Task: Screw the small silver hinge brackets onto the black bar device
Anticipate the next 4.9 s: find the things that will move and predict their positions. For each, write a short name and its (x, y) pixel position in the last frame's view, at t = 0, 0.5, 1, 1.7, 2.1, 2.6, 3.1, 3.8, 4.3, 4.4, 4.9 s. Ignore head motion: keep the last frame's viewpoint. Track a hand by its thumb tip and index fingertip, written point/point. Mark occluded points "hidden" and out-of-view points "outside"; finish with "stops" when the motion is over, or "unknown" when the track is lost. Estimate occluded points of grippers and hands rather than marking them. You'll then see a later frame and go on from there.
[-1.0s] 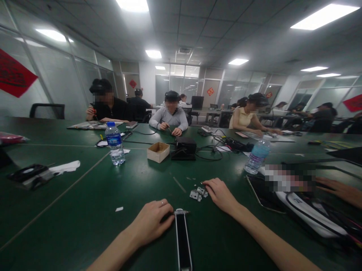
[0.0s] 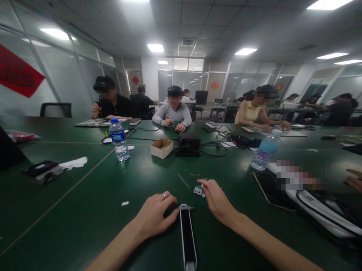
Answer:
left hand: (176, 209)/(178, 206) (190, 218)/(189, 216) (179, 210)/(183, 213) (171, 209)/(176, 211) (173, 210)/(177, 210) (175, 210)/(178, 210) (177, 211)/(179, 208) stops
right hand: (205, 188)/(196, 181) (193, 216)/(185, 210) (194, 211)/(187, 208) (200, 206)/(194, 206) (199, 207)/(193, 207) (197, 209)/(192, 208) (194, 211)/(191, 209) (191, 211)/(189, 208) (194, 212)/(190, 205) (194, 211)/(191, 207) (194, 210)/(192, 209)

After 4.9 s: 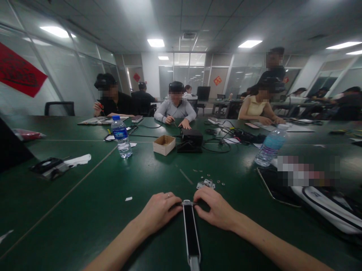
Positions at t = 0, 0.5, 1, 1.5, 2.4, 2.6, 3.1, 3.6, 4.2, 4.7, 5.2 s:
right hand: (197, 205)/(195, 204) (197, 205)/(194, 205) (197, 205)/(194, 205) (195, 205)/(193, 204) (211, 183)/(207, 181) (214, 182)/(208, 178) (212, 182)/(210, 181) (215, 182)/(212, 182) (213, 183)/(211, 185) (199, 197)/(192, 195) (197, 199)/(193, 202)

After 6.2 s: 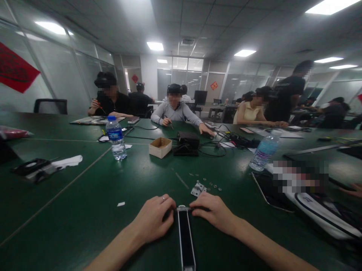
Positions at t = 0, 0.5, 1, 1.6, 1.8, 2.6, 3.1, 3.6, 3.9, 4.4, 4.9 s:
left hand: (171, 212)/(175, 212) (171, 211)/(175, 213) (171, 212)/(175, 212) (171, 212)/(176, 213) (171, 212)/(176, 213) (171, 212)/(175, 213) (171, 211)/(175, 212) (171, 212)/(175, 212) (170, 212)/(175, 212) (170, 211)/(174, 210) (185, 227)/(184, 229)
right hand: (191, 212)/(189, 209) (190, 212)/(187, 208) (188, 214)/(186, 208) (192, 212)/(190, 210) (193, 211)/(190, 210) (192, 211)/(190, 210) (192, 211)/(190, 210) (209, 187)/(205, 184) (213, 184)/(209, 182) (208, 189)/(205, 191) (192, 225)/(186, 229)

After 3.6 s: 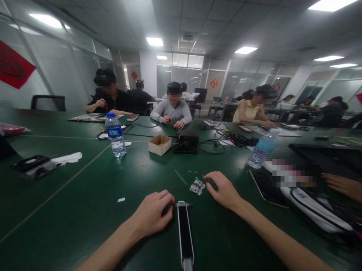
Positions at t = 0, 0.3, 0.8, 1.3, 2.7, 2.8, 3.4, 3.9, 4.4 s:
left hand: (170, 207)/(174, 207) (169, 208)/(174, 207) (169, 207)/(173, 205) (183, 221)/(183, 223) (171, 211)/(171, 208) (171, 211)/(171, 208) (172, 209)/(175, 207) (173, 209)/(175, 208) (174, 206)/(176, 207)
right hand: (208, 184)/(203, 181) (211, 181)/(208, 179) (206, 185)/(204, 187) (191, 219)/(185, 223) (196, 205)/(192, 207) stops

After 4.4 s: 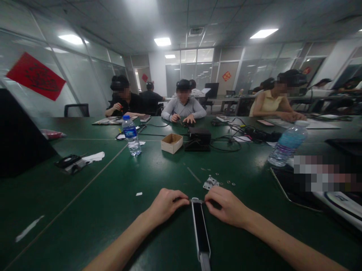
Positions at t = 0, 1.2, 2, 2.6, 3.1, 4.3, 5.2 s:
right hand: (208, 203)/(206, 205) (208, 203)/(205, 204) (208, 202)/(205, 204) (209, 202)/(205, 204) (208, 202)/(205, 203) (208, 202)/(205, 204) (225, 185)/(220, 182)

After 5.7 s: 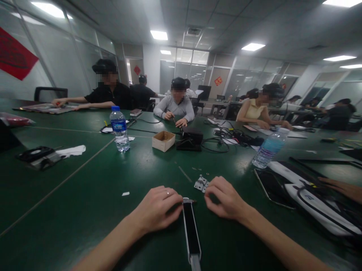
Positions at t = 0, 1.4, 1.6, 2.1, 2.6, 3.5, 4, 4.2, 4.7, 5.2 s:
black bar device with silver edges: (191, 228) (191, 228) (190, 227) (190, 227) (190, 227) (190, 226) (190, 226) (190, 226) (190, 223) (188, 220)
left hand: (181, 207)/(183, 203) (169, 203)/(173, 201) (172, 206)/(176, 203) (174, 205)/(177, 203) (176, 205)/(178, 204) (177, 205)/(179, 202) (177, 205)/(179, 202) (177, 205)/(179, 202) (187, 215)/(191, 214) (178, 207)/(184, 204)
right hand: (209, 195)/(207, 197) (201, 197)/(201, 203) (200, 202)/(199, 205) (199, 202)/(200, 206) (199, 202)/(199, 206) (211, 177)/(208, 174) (210, 179)/(211, 181) (211, 179)/(210, 181) (199, 216)/(193, 221) (197, 201)/(194, 202)

